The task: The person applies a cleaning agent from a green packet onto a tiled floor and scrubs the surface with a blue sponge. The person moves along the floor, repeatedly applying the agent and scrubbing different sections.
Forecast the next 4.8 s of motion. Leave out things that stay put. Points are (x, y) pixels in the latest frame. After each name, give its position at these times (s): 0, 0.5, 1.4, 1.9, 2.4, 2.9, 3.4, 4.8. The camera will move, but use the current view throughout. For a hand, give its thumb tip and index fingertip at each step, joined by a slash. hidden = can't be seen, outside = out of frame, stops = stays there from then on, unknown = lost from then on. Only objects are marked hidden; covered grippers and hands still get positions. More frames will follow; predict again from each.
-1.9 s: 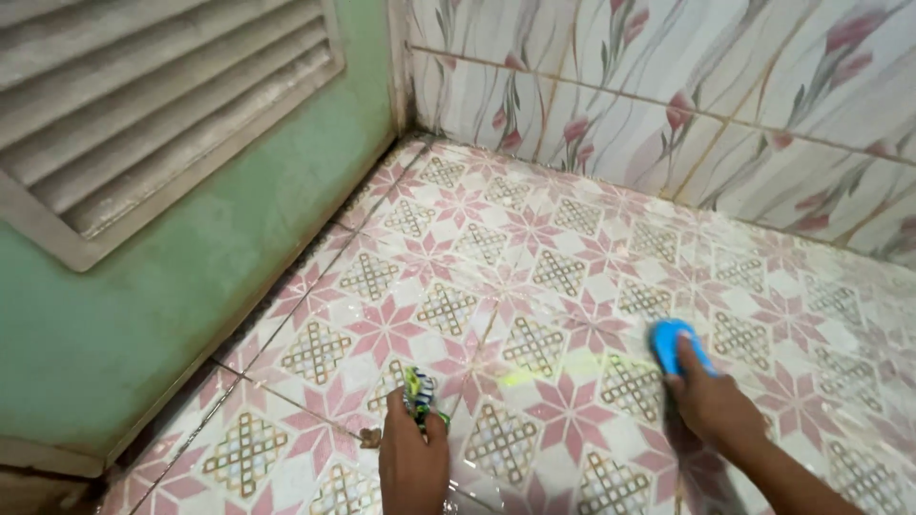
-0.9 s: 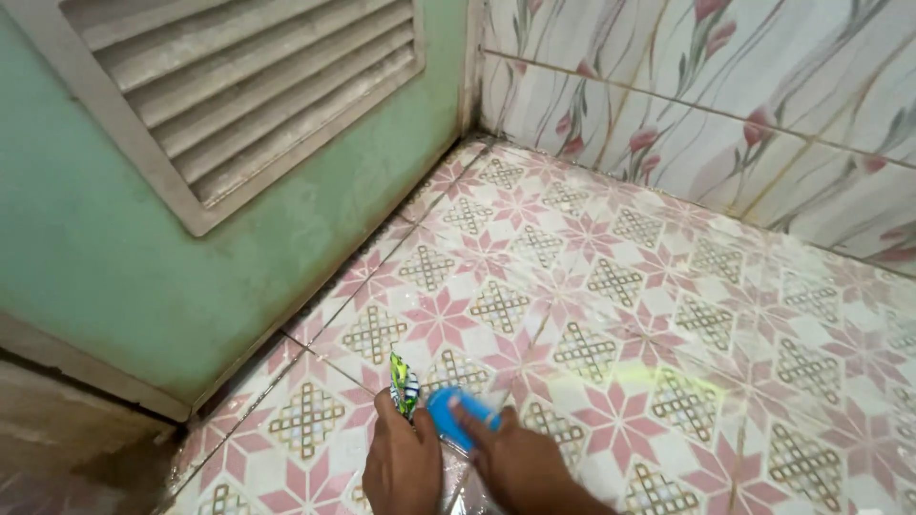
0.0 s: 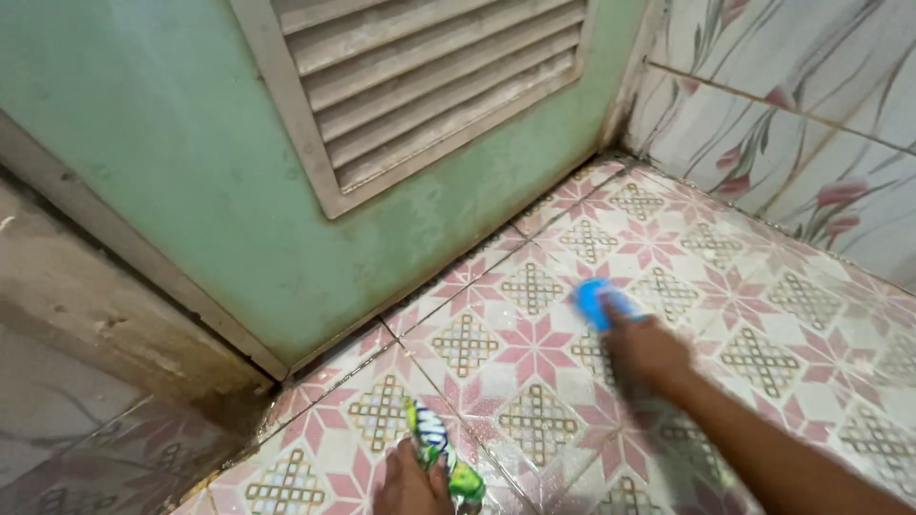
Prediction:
blue scrub brush: (605, 306) (486, 342) (539, 303) (592, 270) (595, 266) (506, 295) (428, 359) (592, 330)
green detergent packet: (434, 442) (415, 446) (403, 422) (409, 420) (404, 424) (402, 420) (404, 419) (412, 414)
left hand: (434, 463)/(408, 444) (409, 471)/(374, 437) (395, 444)/(376, 420) (396, 451)/(379, 417) (390, 455)/(373, 420) (384, 456)/(368, 417) (385, 452)/(371, 414) (387, 432)/(378, 423)
right hand: (600, 338)/(599, 298) (505, 369)/(484, 332) (550, 332)/(529, 296) (586, 306)/(580, 265) (580, 298)/(580, 261) (506, 300)/(512, 324) (449, 377)/(429, 339) (589, 359)/(598, 315)

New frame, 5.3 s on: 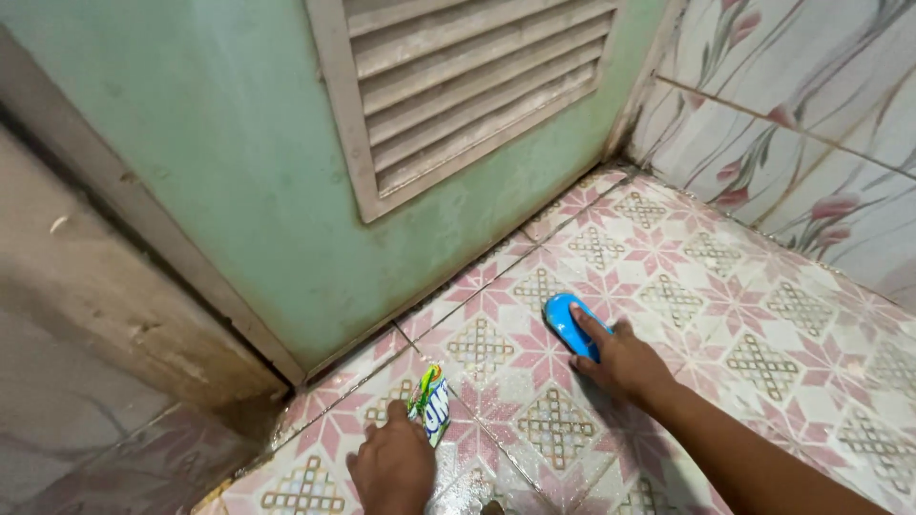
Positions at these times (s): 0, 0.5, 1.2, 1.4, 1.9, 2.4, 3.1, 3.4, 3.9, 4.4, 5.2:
blue scrub brush: (575, 325) (562, 301) (555, 281) (484, 331) (484, 305) (545, 247) (452, 345) (565, 233) (568, 242) (537, 251) (506, 279)
green detergent packet: (431, 406) (429, 407) (431, 413) (431, 410) (431, 412) (430, 412) (429, 419) (428, 417) (437, 426) (426, 425) (436, 423)
left hand: (414, 429)/(401, 421) (410, 428)/(398, 423) (414, 433)/(398, 422) (413, 432)/(394, 418) (415, 433)/(386, 415) (415, 431)/(387, 413) (416, 446)/(391, 424) (414, 445)/(389, 420) (420, 445)/(391, 419) (445, 457)/(385, 419) (450, 454)/(396, 418)
right hand: (573, 361)/(578, 308) (577, 329)/(559, 278) (555, 309)/(544, 266) (495, 346)/(479, 311) (491, 316)/(490, 299) (540, 257)/(561, 268) (474, 370)/(444, 338) (563, 261)/(550, 230) (568, 278)/(547, 241) (543, 281)/(520, 249) (499, 275)/(531, 291)

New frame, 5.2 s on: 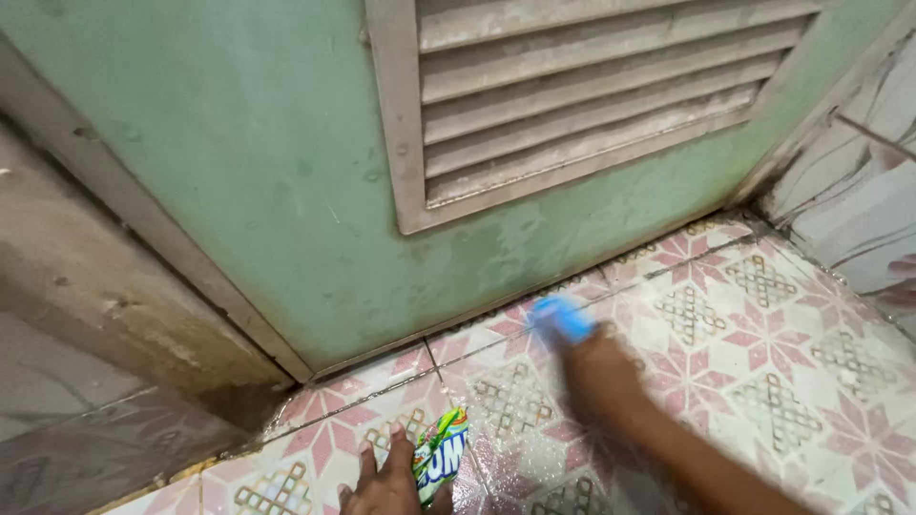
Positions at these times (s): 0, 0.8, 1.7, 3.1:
blue scrub brush: (561, 323) (507, 347) (683, 265) (726, 245)
green detergent packet: (441, 452) (435, 444) (557, 356) (550, 377)
left hand: (445, 492)/(401, 431) (440, 487)/(394, 425) (558, 389)/(519, 355) (551, 412)/(510, 357)
right hand: (552, 319)/(587, 343) (533, 382)/(495, 331) (680, 297)/(661, 255) (726, 272)/(696, 242)

